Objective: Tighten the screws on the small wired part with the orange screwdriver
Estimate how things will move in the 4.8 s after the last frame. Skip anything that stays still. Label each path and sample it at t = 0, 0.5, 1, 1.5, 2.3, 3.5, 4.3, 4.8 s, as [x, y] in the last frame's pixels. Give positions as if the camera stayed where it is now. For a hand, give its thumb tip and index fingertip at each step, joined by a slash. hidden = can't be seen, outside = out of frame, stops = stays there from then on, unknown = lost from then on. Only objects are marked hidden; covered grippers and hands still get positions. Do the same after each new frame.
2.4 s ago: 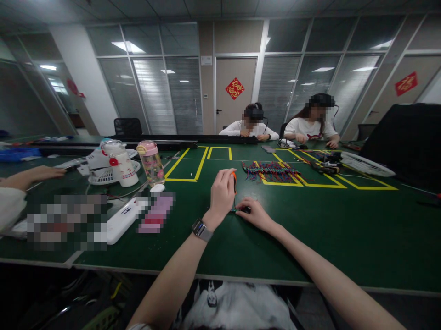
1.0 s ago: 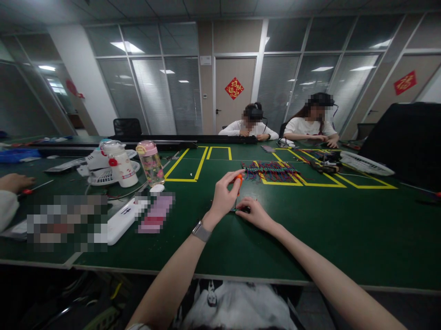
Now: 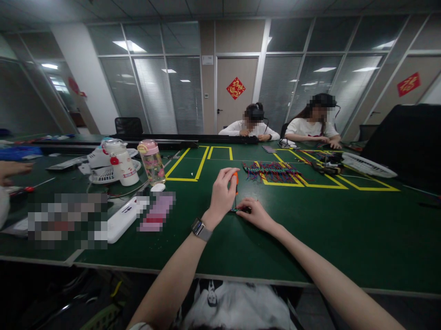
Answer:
left hand: [237, 177]/[242, 171] [236, 177]/[238, 173] [237, 177]/[238, 174] [237, 176]/[237, 171] [240, 179]/[240, 171] [236, 176]/[233, 172] [244, 181]/[243, 175] [230, 173]/[232, 169]

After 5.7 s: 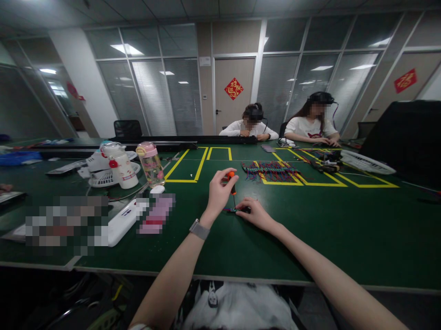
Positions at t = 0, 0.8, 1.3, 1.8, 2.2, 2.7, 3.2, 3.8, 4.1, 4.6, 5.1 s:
left hand: [236, 177]/[237, 172] [243, 183]/[247, 175] [234, 177]/[228, 175] [230, 176]/[231, 168] [245, 184]/[247, 178] [226, 173]/[228, 165] [229, 174]/[233, 168] [232, 174]/[234, 172] [225, 172]/[227, 169] [239, 178]/[246, 173] [234, 176]/[234, 171]

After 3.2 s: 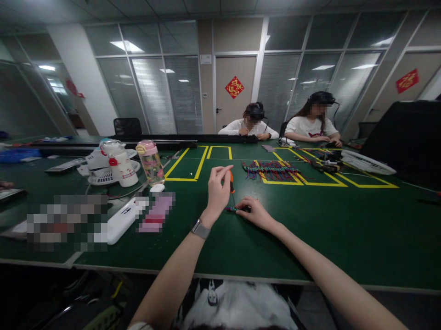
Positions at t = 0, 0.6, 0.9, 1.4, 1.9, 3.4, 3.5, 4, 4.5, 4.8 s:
left hand: [230, 173]/[234, 167] [232, 173]/[234, 171] [226, 171]/[228, 168] [240, 177]/[247, 172] [234, 175]/[234, 170] [232, 176]/[238, 165] [238, 178]/[243, 169] [234, 175]/[235, 167] [237, 177]/[242, 167] [243, 180]/[245, 172]

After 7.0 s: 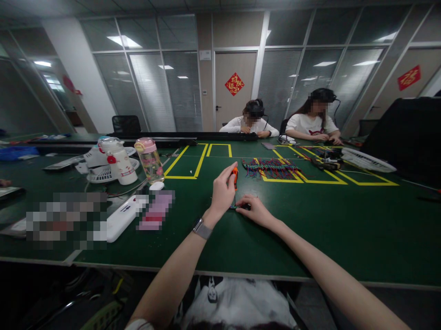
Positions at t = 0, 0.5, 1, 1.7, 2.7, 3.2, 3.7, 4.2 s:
left hand: [235, 175]/[240, 163] [246, 182]/[244, 175] [230, 171]/[236, 166] [237, 173]/[238, 167] [242, 178]/[246, 168] [237, 175]/[236, 166] [236, 173]/[241, 165] [237, 174]/[240, 166]

